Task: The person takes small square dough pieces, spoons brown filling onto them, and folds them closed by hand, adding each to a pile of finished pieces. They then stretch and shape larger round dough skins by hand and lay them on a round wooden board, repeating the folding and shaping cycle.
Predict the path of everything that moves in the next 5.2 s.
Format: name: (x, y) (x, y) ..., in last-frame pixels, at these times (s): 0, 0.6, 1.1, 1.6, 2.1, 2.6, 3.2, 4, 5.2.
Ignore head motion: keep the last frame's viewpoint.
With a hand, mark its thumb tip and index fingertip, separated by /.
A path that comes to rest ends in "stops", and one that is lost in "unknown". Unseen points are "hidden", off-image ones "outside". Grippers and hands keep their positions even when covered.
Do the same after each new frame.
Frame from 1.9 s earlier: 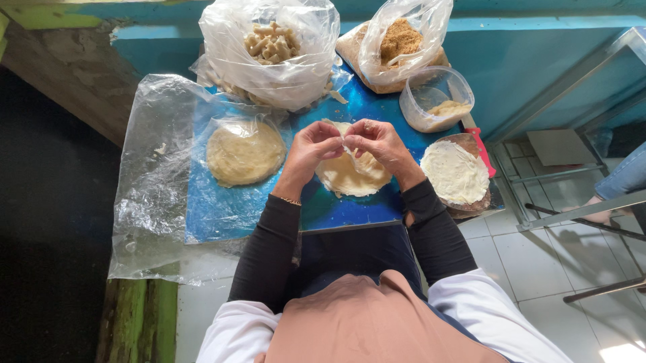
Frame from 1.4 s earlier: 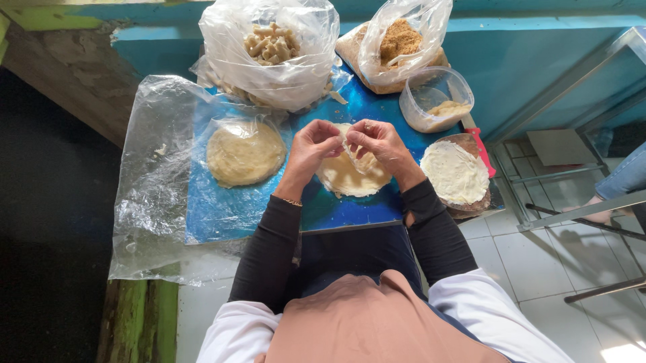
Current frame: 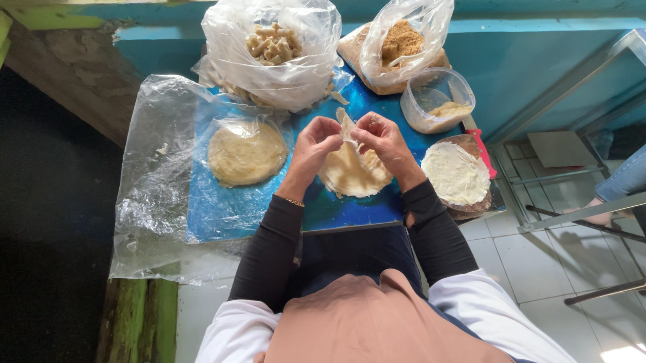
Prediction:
left hand: (341, 137)/(340, 130) (333, 124)/(333, 126) (346, 133)/(342, 133) (346, 134)/(335, 123) (336, 124)/(339, 122) (345, 132)/(347, 130) (338, 131)/(337, 125) (331, 125)/(334, 122) (301, 114)/(305, 113)
right hand: (354, 132)/(356, 132) (353, 133)/(357, 122) (354, 128)/(354, 126) (352, 132)/(351, 129) (354, 134)/(353, 131) (351, 131)/(352, 118) (359, 122)/(361, 118) (354, 122)/(355, 123) (379, 108)/(380, 112)

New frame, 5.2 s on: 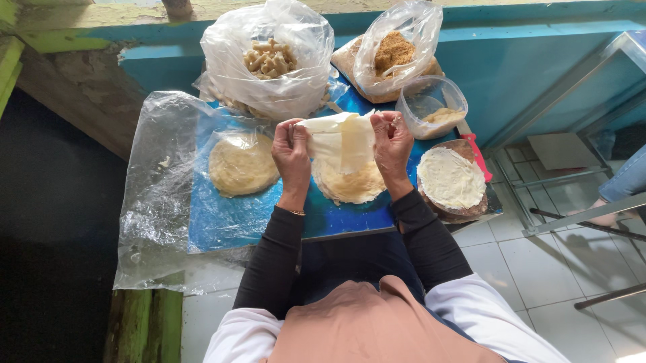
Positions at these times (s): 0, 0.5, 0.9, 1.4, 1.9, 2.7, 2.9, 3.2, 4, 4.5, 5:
thin round dough skin: (341, 141) (344, 155) (346, 159) (344, 152) (345, 152) (371, 149) (383, 148) (406, 164) (415, 161) (342, 171) (338, 176)
thin round dough skin: hidden hidden hidden hidden hidden (332, 150) (332, 151) (320, 159) (329, 166) hidden hidden
left hand: (299, 124)/(303, 123) (319, 132)/(320, 129) (333, 135)/(332, 133) (331, 132)/(327, 133) (329, 130)/(329, 134) (309, 123)/(314, 128) (300, 123)/(306, 126) (299, 125)/(305, 129) (328, 137)/(333, 141) (352, 155)/(362, 145) (348, 159)/(358, 146)
right hand: (375, 116)/(376, 120) (362, 124)/(363, 123) (353, 137)/(352, 137) (332, 162)/(343, 136) (357, 130)/(355, 131) (400, 124)/(401, 126) (420, 126)/(418, 130) (433, 134)/(432, 137) (427, 135)/(429, 126) (336, 199)/(324, 186) (326, 213)/(340, 184)

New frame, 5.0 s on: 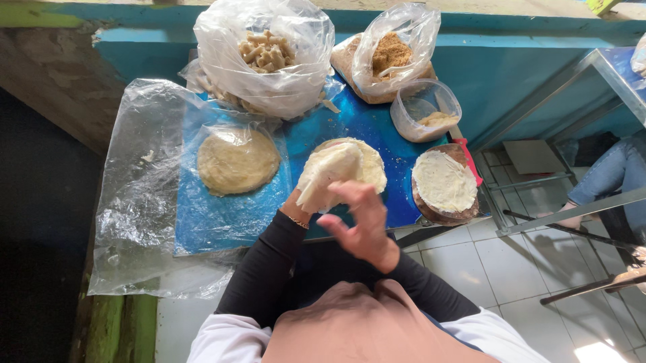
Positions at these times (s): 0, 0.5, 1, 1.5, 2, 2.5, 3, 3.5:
thin round dough skin: (329, 175) (338, 181) (394, 189) (424, 179) (438, 184) (412, 148) (432, 177) (435, 181)
left hand: (339, 159)/(349, 145) (344, 161)/(349, 145) (329, 153)/(331, 159) (323, 152)/(327, 159) (323, 153)/(326, 159) (324, 152)/(326, 158) (330, 151)/(332, 157) (330, 151)/(332, 158)
right hand: (320, 214)/(337, 185) (365, 167)/(369, 164) (414, 157)/(415, 156) (439, 159)/(443, 149) (459, 172)/(465, 164) (430, 131)/(429, 126) (446, 151)/(446, 146) (462, 168)/(466, 160)

